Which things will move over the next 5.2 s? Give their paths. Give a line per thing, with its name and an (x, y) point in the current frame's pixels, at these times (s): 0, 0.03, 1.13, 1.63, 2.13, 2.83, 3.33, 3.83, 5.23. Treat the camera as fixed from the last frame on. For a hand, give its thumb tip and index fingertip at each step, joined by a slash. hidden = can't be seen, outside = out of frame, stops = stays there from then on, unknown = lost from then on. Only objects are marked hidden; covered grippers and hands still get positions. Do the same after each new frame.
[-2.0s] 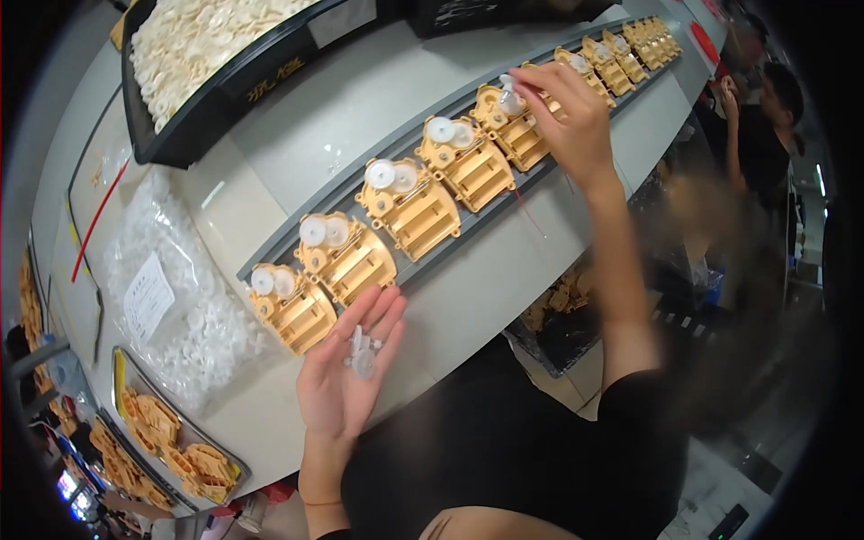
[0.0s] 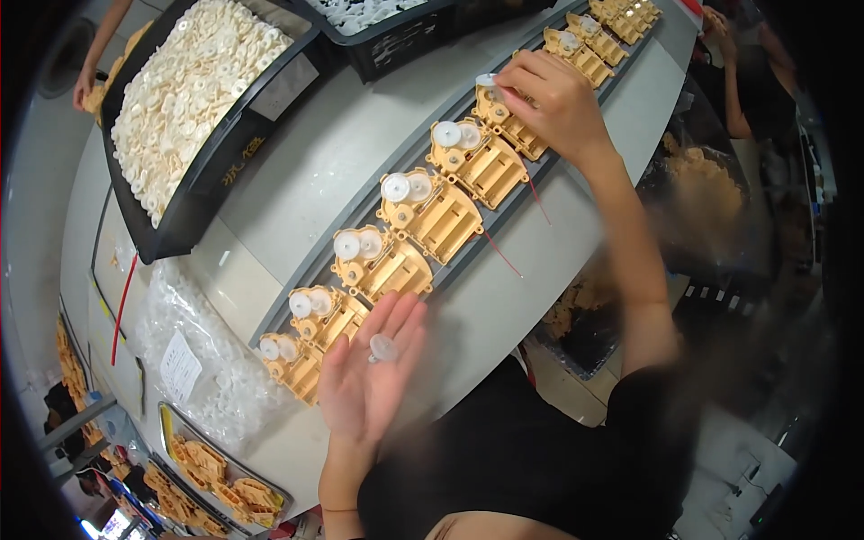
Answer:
white plastic gear: (382, 348) (381, 348) hidden (396, 327) (425, 302) (520, 51) (523, 55) stops
right hand: (509, 89)/(511, 82) (506, 90)/(508, 82) (510, 100)/(509, 97) (428, 341)/(409, 324) (454, 295)/(447, 283) (538, 60)/(538, 53) (543, 65)/(543, 59) (543, 62)/(536, 56) (537, 65)/(536, 57)

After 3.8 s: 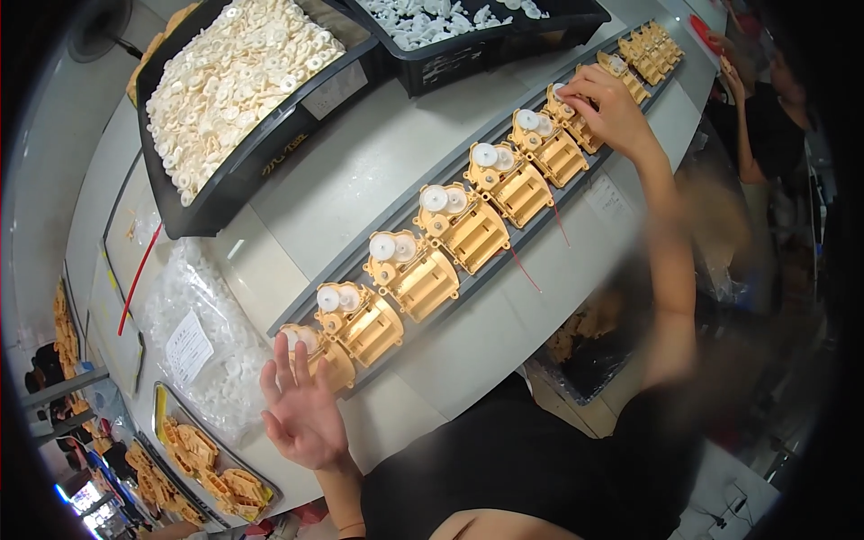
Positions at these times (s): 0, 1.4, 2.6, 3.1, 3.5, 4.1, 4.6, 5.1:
left hand: (260, 416)/(262, 360) (252, 411)/(253, 358) (239, 393)/(241, 343) (237, 396)/(239, 343) (236, 419)/(228, 358) (207, 420)/(206, 364) (200, 418)/(197, 364) (197, 415)/(193, 361)

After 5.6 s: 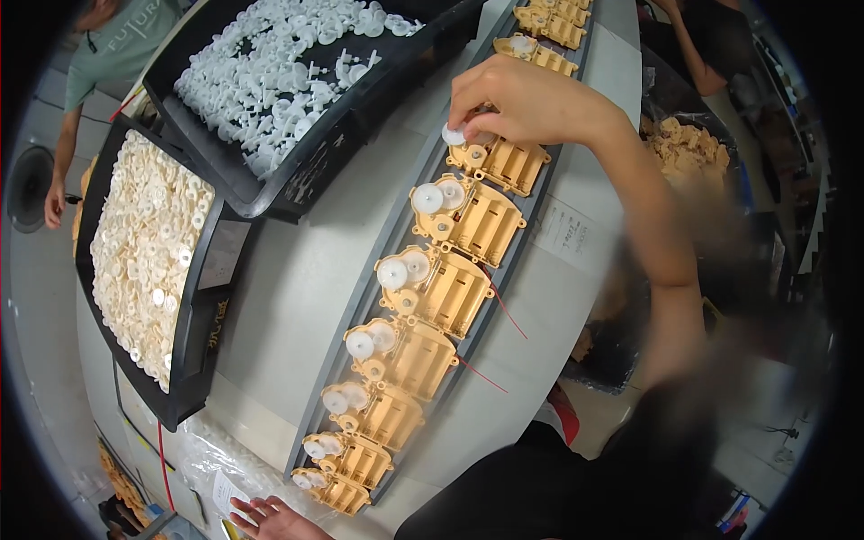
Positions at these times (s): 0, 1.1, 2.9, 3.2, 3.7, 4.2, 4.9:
left hand: outside/(230, 515) outside unknown
right hand: (473, 133)/(462, 126) (322, 209)/(293, 203) unknown

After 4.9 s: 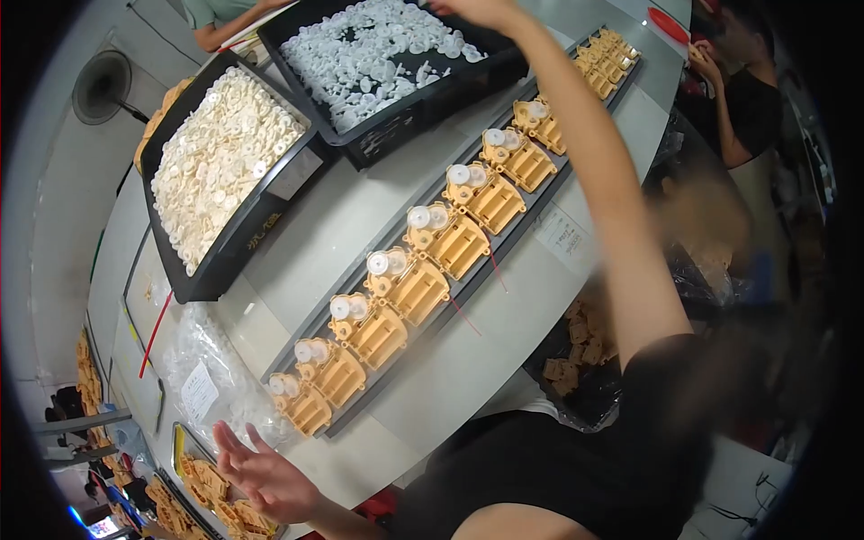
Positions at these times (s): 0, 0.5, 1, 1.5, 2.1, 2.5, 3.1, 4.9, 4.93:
white plastic gear: hidden (520, 241) (550, 221) (518, 90) (512, 111) stops
left hand: (249, 495)/(215, 448) (480, 324)/(461, 285) (566, 227)/(542, 197) (593, 192)/(571, 152) (590, 195)/(568, 152) (589, 194)/(569, 153) (580, 192)/(565, 158) (607, 166)/(597, 130) (606, 165)/(597, 129)
right hand: (430, 2)/outside (549, 229)/(534, 181) (568, 229)/(569, 214) (541, 96)/(541, 89) (534, 117)/(531, 111) (532, 112)/(527, 108) (532, 112)/(526, 112) (556, 89)/(557, 85) (555, 90)/(557, 85)

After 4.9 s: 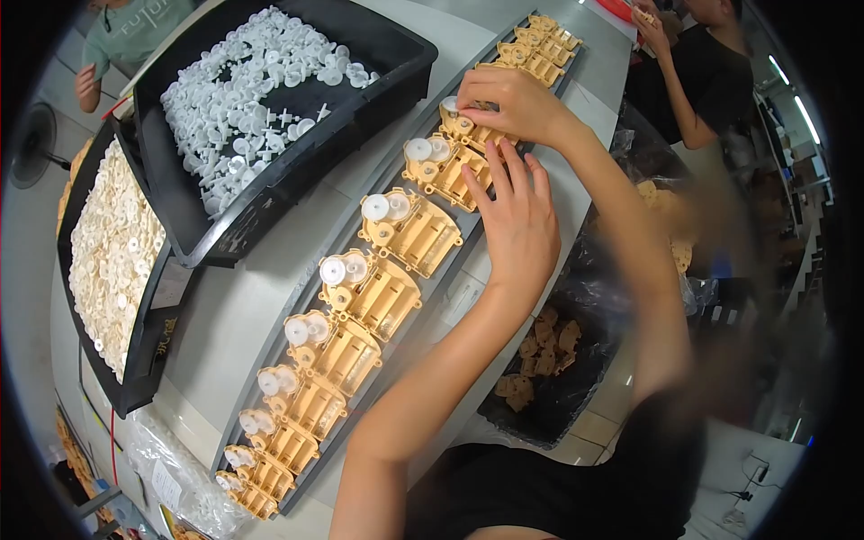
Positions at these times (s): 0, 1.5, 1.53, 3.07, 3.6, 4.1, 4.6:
handful of cream plastic gears: hidden hidden hidden (259, 511) (268, 519) (264, 530) (268, 521)
cream plastic gear: hidden hidden hidden hidden (252, 520) (223, 478) (228, 475)
left hand: (540, 203)/(526, 157) (272, 519)/(262, 517) (269, 520)/(259, 518) (241, 501)/(235, 500) (245, 508)/(240, 496) (246, 522)/(238, 510) (248, 514)/(242, 500)
right hand: (470, 110)/(472, 103) (133, 250)/(137, 211) (136, 248)/(146, 207) (263, 528)/(243, 527) (262, 520)/(250, 523) (233, 479)/(223, 480) (242, 476)/(231, 480)

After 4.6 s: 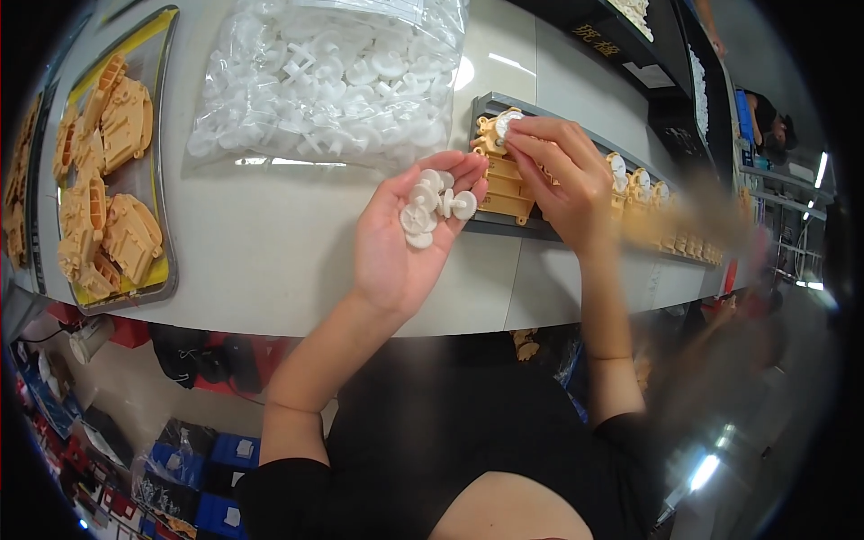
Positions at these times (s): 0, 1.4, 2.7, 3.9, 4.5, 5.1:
handful of cream plastic gears: (428, 208) (426, 223) (504, 237) hidden (498, 234) (545, 235)
cream plastic gear: hidden hidden (540, 214) (574, 146) stops
cream plastic gear: hidden hidden hidden hidden (529, 223) (574, 225)
left hand: (409, 168)/(459, 153) (412, 187)/(458, 176) (502, 201)/(542, 185) unknown
right hand: (522, 150)/(521, 135) (521, 146)/(508, 115) (548, 235)/(555, 218) (576, 166)/(580, 155) (582, 183)/(584, 164) (581, 252)/(589, 229)

